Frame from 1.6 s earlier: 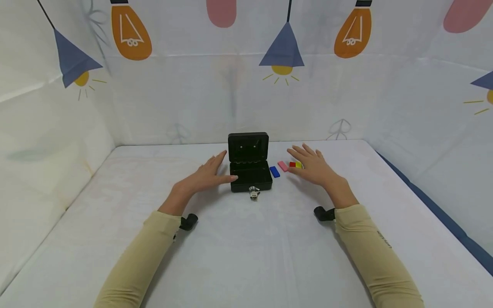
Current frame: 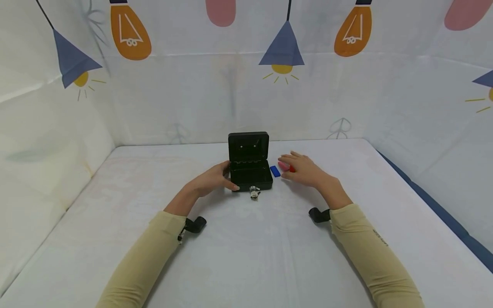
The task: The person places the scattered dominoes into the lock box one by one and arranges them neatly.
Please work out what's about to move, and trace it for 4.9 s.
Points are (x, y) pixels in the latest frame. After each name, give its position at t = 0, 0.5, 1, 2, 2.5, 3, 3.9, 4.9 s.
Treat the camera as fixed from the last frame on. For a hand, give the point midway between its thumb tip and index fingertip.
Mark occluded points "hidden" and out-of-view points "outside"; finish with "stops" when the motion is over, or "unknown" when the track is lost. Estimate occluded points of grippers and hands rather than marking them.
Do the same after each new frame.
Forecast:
dark blue domino: (275, 171) (275, 171) (275, 172) (278, 173) (276, 171) (274, 167) (262, 168) (251, 173)
right hand: (282, 168) (278, 171) (278, 172) (281, 172) (279, 169) (277, 166) (264, 168) (252, 173)

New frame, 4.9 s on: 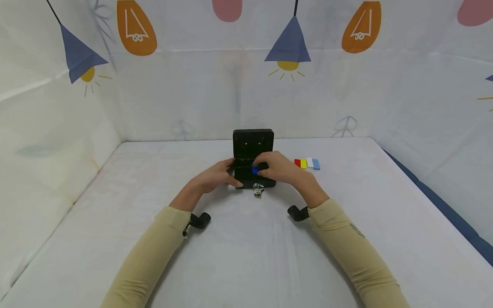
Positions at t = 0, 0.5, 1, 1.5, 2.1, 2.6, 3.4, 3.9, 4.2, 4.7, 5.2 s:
dark blue domino: (255, 170) (248, 171) (245, 172) (242, 173) stops
right hand: (256, 171) (249, 172) (245, 173) (242, 174) (242, 177) (241, 175) (241, 175) (244, 171) (247, 168) (250, 166) (257, 161)

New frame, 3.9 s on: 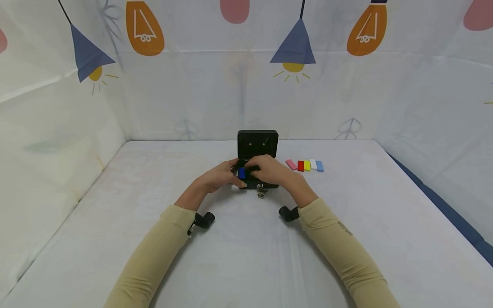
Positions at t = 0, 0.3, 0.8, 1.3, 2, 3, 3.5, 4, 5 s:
right hand: (248, 171) (252, 169) (254, 166) (262, 161) (275, 157) (290, 162) (293, 164) (296, 164) (290, 164)

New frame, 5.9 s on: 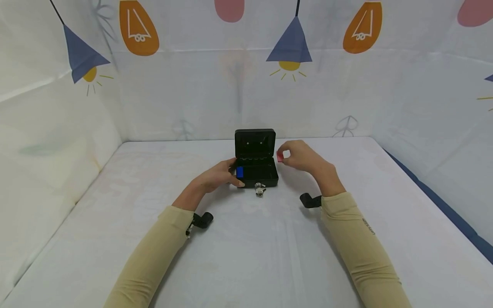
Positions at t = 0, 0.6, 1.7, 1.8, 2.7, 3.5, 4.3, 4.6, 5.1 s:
pink domino: (280, 157) (275, 159) (259, 167) (258, 168) (251, 171) (248, 173) stops
right hand: (282, 159) (277, 161) (260, 169) (259, 170) (251, 174) (248, 176) (248, 174) stops

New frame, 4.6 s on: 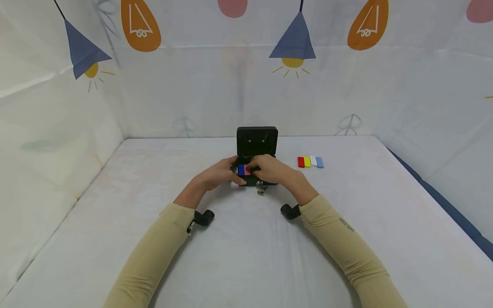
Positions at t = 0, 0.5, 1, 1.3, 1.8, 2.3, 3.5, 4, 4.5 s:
right hand: (249, 171) (252, 170) (260, 165) (265, 161) (273, 156) (289, 152) (304, 163) stops

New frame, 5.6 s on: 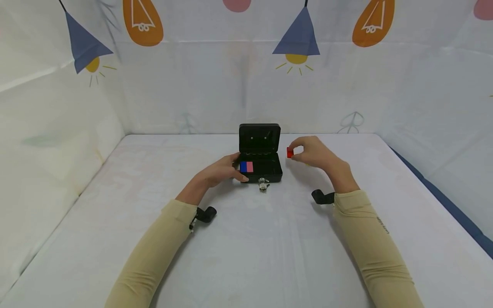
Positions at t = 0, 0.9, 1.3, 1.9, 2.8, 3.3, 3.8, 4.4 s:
red domino: (290, 153) (275, 156) (270, 159) (265, 159) (255, 164) stops
right hand: (293, 155) (277, 158) (272, 161) (265, 161) (256, 164) (257, 166) stops

